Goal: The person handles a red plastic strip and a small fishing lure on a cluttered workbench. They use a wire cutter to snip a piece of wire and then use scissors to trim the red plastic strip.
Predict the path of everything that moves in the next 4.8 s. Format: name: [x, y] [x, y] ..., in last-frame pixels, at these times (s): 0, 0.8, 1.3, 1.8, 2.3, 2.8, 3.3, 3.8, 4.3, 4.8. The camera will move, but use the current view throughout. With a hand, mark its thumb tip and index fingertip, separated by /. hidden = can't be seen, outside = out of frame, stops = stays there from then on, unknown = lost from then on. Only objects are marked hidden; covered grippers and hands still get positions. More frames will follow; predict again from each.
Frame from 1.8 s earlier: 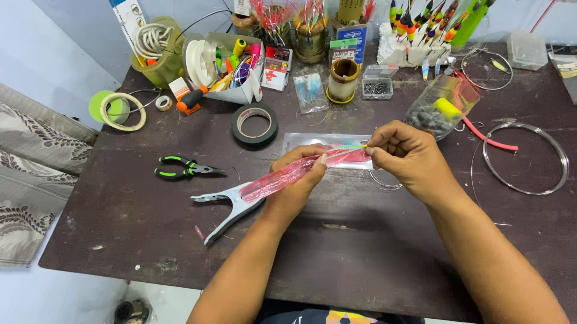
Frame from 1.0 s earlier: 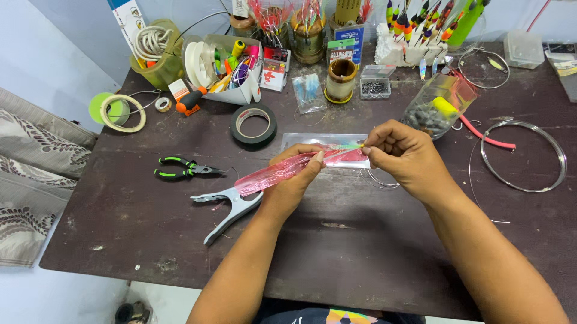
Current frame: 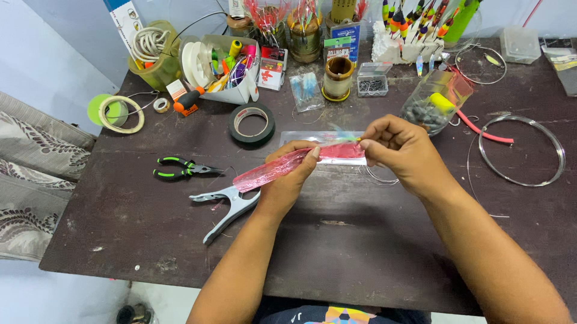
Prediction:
long red plastic strip: [281, 167] [289, 165] [293, 168] [292, 167] [294, 170] [293, 169] [292, 168] [299, 170] stops
small feathered fishing lure: [348, 140] [358, 173] [344, 192] stops
yellow-handled scissors: hidden [455, 209] [455, 209] [455, 209] [442, 203] [351, 231] [333, 217] [338, 207] [340, 205] [340, 202]
left hand: [319, 151]/[321, 149] [322, 152]/[323, 149] [327, 155]/[328, 151] [326, 155]/[327, 151] [327, 159]/[328, 157] [328, 158]/[329, 152] [326, 158]/[326, 155] [334, 164]/[332, 163] stops
right hand: [363, 145]/[363, 136] [375, 176]/[370, 170] [359, 200]/[355, 196] [390, 225]/[392, 220] [452, 217]/[456, 217] [343, 245]/[347, 221] [330, 232]/[327, 213] [332, 226]/[328, 205] [332, 222]/[330, 204] [329, 219]/[326, 195]

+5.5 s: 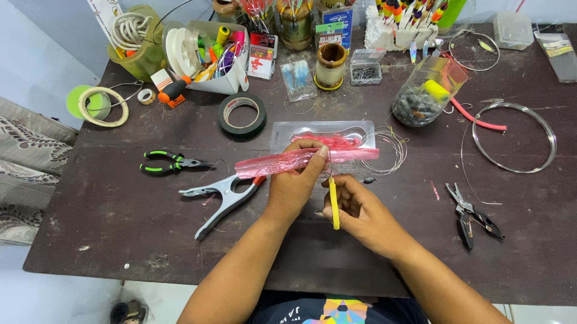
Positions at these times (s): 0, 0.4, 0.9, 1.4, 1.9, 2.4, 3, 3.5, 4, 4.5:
long red plastic strip: [291, 160] [290, 161] [289, 160] [285, 160] [280, 168] [265, 192] [262, 192] [262, 193] [256, 199] [250, 202]
yellow-handled scissors: [333, 192] [332, 190] [332, 190] [329, 190] [325, 196] [312, 216] [307, 215] [306, 215] [301, 221] [296, 220]
left hand: [327, 150]/[326, 148] [326, 150]/[325, 147] [324, 148]/[324, 149] [321, 148]/[322, 149] [318, 154]/[316, 154] [297, 176]/[299, 180] [293, 177]/[294, 180] [293, 178]/[294, 181] [287, 184]/[288, 189] [281, 185]/[282, 191]
right hand: [322, 209]/[319, 185] [321, 207]/[319, 185] [321, 206]/[319, 183] [320, 206]/[316, 185] [316, 213]/[311, 193] [304, 231]/[303, 219] [301, 232]/[302, 221] [300, 232]/[301, 223] [296, 239]/[296, 232] [291, 239]/[292, 233]

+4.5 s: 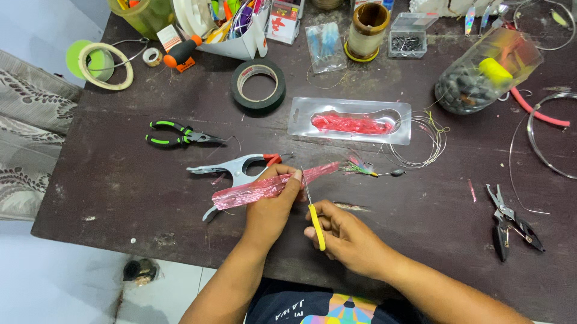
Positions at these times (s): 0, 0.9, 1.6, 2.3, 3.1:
long red plastic strip: [263, 189] [259, 187] [254, 188] [244, 166] [152, 139]
yellow-handled scissors: [314, 216] [314, 214] [320, 215] [351, 233] [422, 179]
left hand: [299, 174]/[300, 180] [299, 172]/[301, 177] [295, 168]/[297, 169] [291, 143]/[282, 144] [204, 109]/[198, 108]
right hand: [306, 233]/[307, 226] [306, 230]/[311, 228] [311, 237]/[316, 225] [327, 234]/[337, 243] [397, 166]/[395, 179]

